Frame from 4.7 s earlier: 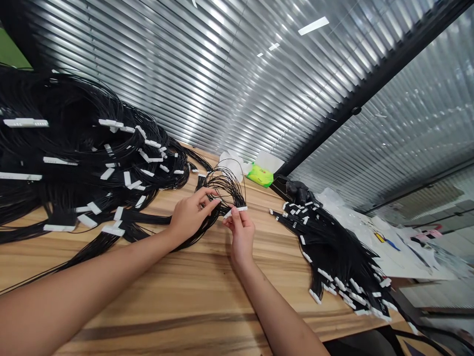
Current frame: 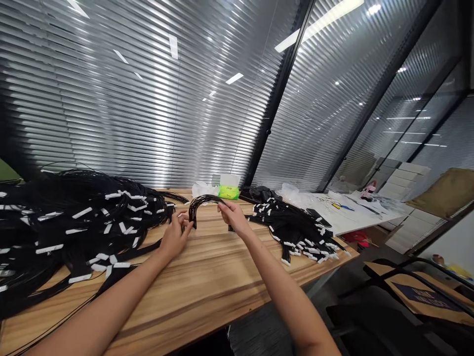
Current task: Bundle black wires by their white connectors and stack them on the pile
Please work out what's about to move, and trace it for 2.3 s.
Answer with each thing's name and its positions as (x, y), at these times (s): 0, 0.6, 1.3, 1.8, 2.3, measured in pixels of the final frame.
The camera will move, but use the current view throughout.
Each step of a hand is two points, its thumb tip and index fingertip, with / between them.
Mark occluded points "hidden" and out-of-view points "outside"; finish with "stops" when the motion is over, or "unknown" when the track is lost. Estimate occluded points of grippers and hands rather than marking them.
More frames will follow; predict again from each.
short black wire bundle with white connectors: (207, 199) (206, 215) (208, 220) (188, 205) (190, 208)
long black wire bundle with white connectors: (150, 248) hidden hidden (175, 267) (166, 267)
left hand: (193, 222)/(188, 208) (215, 243)/(215, 243) (216, 255)/(216, 256) (201, 226)/(194, 238) (200, 232)/(197, 237)
right hand: (220, 203)/(220, 210) (210, 214)/(206, 219) (212, 217)/(208, 220) (203, 227)/(200, 228) (202, 231)/(200, 232)

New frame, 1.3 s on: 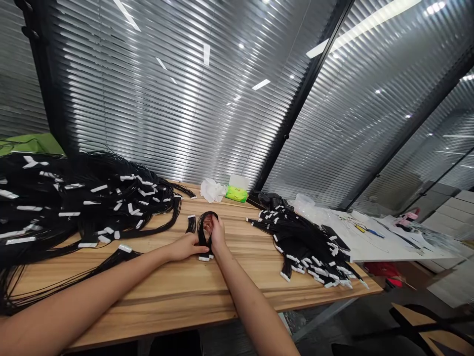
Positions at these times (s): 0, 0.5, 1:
short black wire bundle with white connectors: (207, 215) (191, 197) (192, 200)
left hand: (209, 250)/(209, 252) (199, 219)/(191, 230) (197, 225)/(194, 230)
right hand: (211, 212)/(208, 215) (201, 220)/(199, 221) (199, 225)/(198, 226)

